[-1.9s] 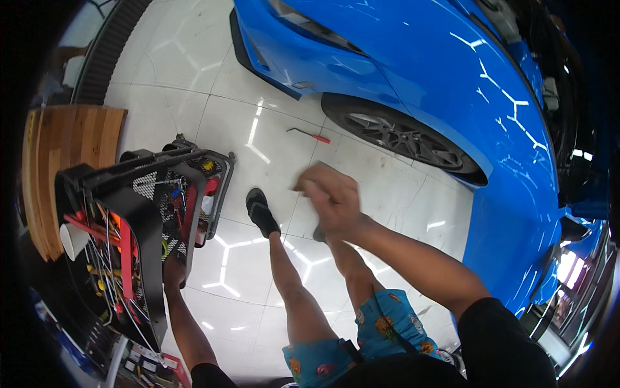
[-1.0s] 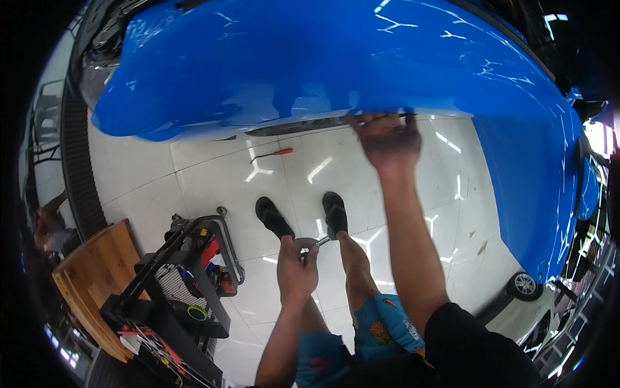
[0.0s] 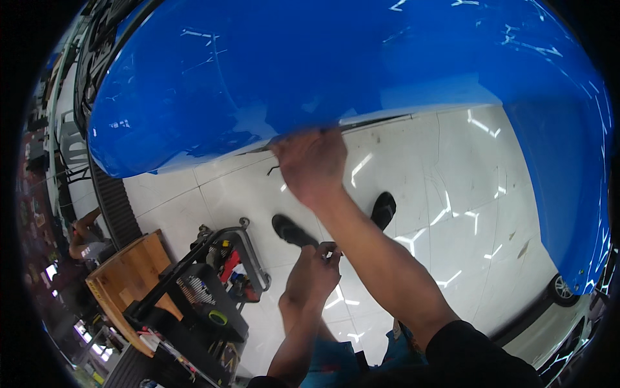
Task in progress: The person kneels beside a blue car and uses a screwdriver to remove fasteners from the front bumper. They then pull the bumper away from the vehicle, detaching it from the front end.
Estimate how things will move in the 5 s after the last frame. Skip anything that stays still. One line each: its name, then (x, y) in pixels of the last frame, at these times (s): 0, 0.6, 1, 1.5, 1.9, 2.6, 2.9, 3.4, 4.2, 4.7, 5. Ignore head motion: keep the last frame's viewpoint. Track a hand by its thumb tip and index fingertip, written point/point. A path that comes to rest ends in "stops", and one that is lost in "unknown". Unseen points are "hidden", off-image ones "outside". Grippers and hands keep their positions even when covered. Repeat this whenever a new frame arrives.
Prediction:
slim metal ratchet wrench: (326, 256) (247, 226) (215, 232) (219, 213) (221, 174) (243, 188) (255, 177) (260, 169) (269, 156) stops
chrome deep socket: (271, 232) (259, 214) (221, 212) (228, 195) (235, 174) (244, 166) (256, 157) (251, 152) hidden hidden hidden
left hand: (329, 252)/(328, 249) (254, 220)/(251, 218) (218, 218)/(222, 221) (226, 200)/(227, 202) (233, 172)/(231, 173) (241, 162)/(239, 167) (254, 155)/(252, 155) (248, 152)/(251, 150) (242, 147)/(240, 142) (239, 152)/(233, 144) (240, 152)/(236, 144)
right hand: (326, 115)/(301, 107) (245, 165)/(219, 136) (221, 174)/(222, 150) (241, 163)/(238, 149) (251, 163)/(244, 147) (248, 160)/(247, 154) (259, 153)/(256, 154) (255, 166)/(255, 166) (270, 159)/(267, 156) stops

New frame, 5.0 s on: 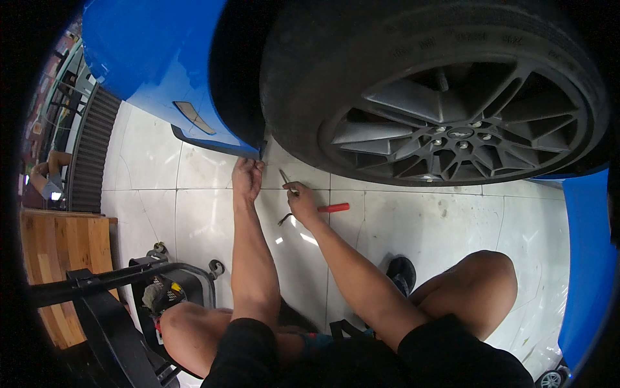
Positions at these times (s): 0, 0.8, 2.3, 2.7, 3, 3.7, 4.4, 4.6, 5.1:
slim metal ratchet wrench: (290, 186) (291, 189) (300, 170) (296, 174) (280, 165) (292, 168) (300, 179) (299, 178) (295, 185)
left hand: (254, 160)/(253, 146) (252, 146)/(255, 138) (250, 141)/(256, 134) (262, 146)/(263, 137) (256, 143)/(256, 135) (261, 130)/(264, 126) (277, 154)/(278, 147) stops
right hand: (289, 189)/(286, 185) (294, 195)/(290, 191) (294, 168)/(301, 177) (289, 168)/(295, 180) (281, 163)/(286, 166) (282, 164)/(281, 166) (293, 174)/(289, 177) (294, 175)/(291, 177) (286, 177)/(285, 178)

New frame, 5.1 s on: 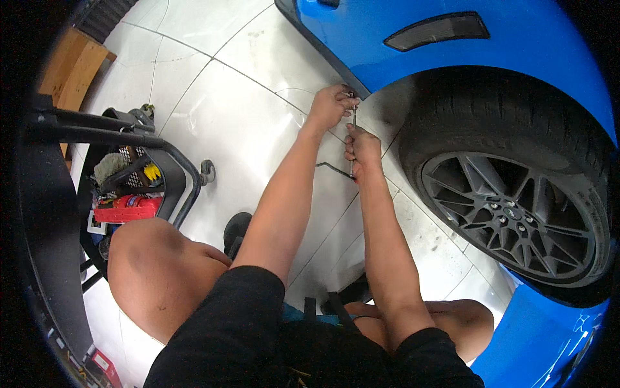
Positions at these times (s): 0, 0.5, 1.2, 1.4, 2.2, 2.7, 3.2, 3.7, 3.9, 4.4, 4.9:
slim metal ratchet wrench: (353, 141) (321, 151) (300, 109) (299, 96) (297, 100) (298, 101) (293, 97) (304, 101) (290, 93) (296, 101) (306, 98)
chrome deep socket: (350, 95) (327, 116) hidden hidden hidden hidden hidden hidden hidden hidden hidden
left hand: (356, 100)/(354, 93) (336, 108)/(328, 91) (361, 254)/(363, 199) (326, 233)/(327, 181) (324, 218)/(324, 173) (299, 212)/(296, 169) (283, 174)/(262, 174) (297, 100)/(306, 100) (285, 93)/(293, 91) (284, 101)/(291, 100) (296, 99)/(302, 97)
right hand: (351, 128)/(346, 127) (336, 102)/(329, 102) (339, 91)/(338, 85) (346, 82)/(346, 74) (341, 78)/(338, 74) (350, 75)/(344, 70) (342, 73)/(336, 66) (329, 75)/(326, 73) (332, 89)/(331, 84) (324, 98)/(330, 83) (339, 83)/(339, 79)

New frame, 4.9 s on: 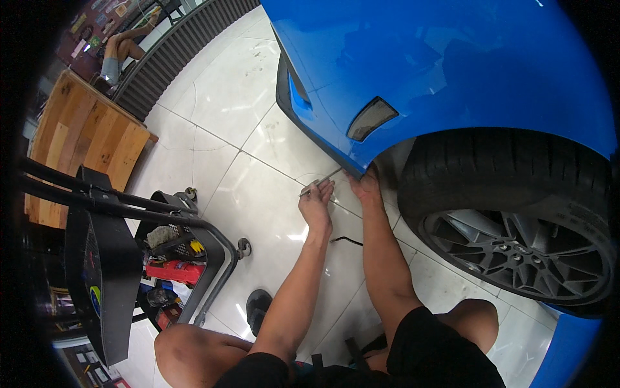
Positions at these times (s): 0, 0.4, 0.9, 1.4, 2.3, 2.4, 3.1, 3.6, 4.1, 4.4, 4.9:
slim metal ratchet wrench: (321, 181) (325, 183) (327, 180) (323, 181) (313, 169) (309, 170) (347, 169) (343, 169) (336, 174) (331, 177) (324, 182)
left hand: (311, 184)/(318, 180) (315, 186)/(323, 183) (316, 185)/(324, 181) (313, 184)/(319, 182) (303, 171)/(311, 169) (300, 167)/(309, 166) (343, 147)/(351, 147) (348, 166)/(350, 160) (355, 166)/(360, 166) (358, 169)/(364, 168) (340, 161)/(344, 162)
right hand: (353, 159)/(353, 156) (358, 161)/(356, 157) (355, 166)/(356, 159) (363, 160)/(359, 158) (381, 153)/(368, 146) (380, 154)/(366, 147) (386, 157)/(374, 152) (390, 151)/(376, 144) (391, 150)/(375, 143) (393, 143)/(374, 141) (388, 138)/(370, 135)

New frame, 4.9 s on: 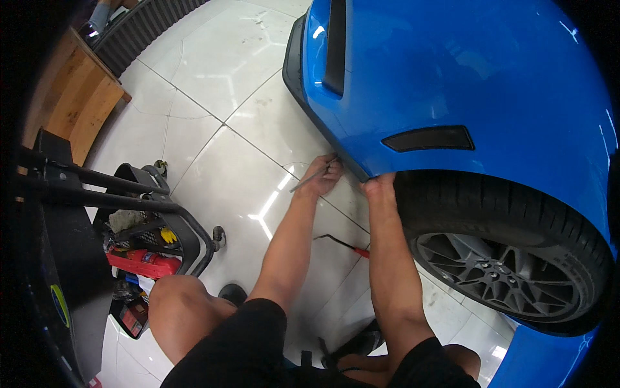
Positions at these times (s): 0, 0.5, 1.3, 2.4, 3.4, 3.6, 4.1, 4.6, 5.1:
slim metal ratchet wrench: (314, 176) (319, 157) hidden hidden (297, 195) (281, 208) (252, 249) (290, 221) (339, 199)
chrome deep socket: hidden hidden hidden hidden (325, 165) (318, 173) (299, 196) (321, 180) hidden
left hand: (334, 156)/(339, 157) (340, 158)/(346, 159) (350, 160)/(358, 150) (345, 165)/(349, 165) (317, 169)/(316, 174) (305, 174)/(302, 181) (281, 191)/(280, 206) (307, 185)/(306, 191) (351, 170)/(352, 171)
right hand: (393, 144)/(374, 137) (395, 147)/(380, 144) (400, 147)/(379, 138) (392, 147)/(377, 145) (372, 156)/(363, 154) (366, 151)/(360, 153) (364, 150)/(361, 150) (342, 148)/(343, 141) (362, 166)/(360, 156)

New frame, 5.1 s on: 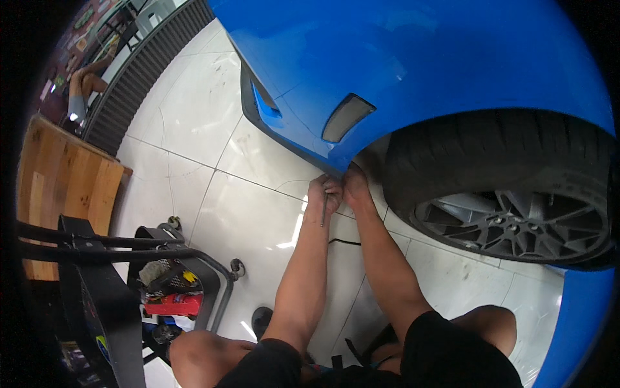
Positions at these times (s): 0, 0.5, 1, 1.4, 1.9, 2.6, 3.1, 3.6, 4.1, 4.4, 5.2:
slim metal ratchet wrench: (324, 205) (302, 207) (304, 200) (313, 199) (314, 198) (310, 199) (319, 195) (315, 196) (311, 196) (299, 198) (280, 155)
left hand: (325, 174)/(325, 175) (315, 172)/(320, 172) (308, 212)/(306, 199) (318, 206)/(315, 194) (319, 204)/(317, 195) (315, 205)/(312, 196) (321, 204)/(320, 197) (318, 203)/(318, 197) (314, 203)/(313, 197) (301, 210)/(294, 202) (295, 159)/(309, 158)
right hand: (336, 166)/(331, 158) (321, 164)/(319, 157) (310, 167)/(315, 155) (329, 155)/(321, 148) (323, 157)/(318, 153) (321, 158)/(313, 156) (322, 161)/(317, 158) (326, 158)/(320, 153) (315, 167)/(314, 155) (317, 157)/(310, 152) (346, 149)/(331, 144)

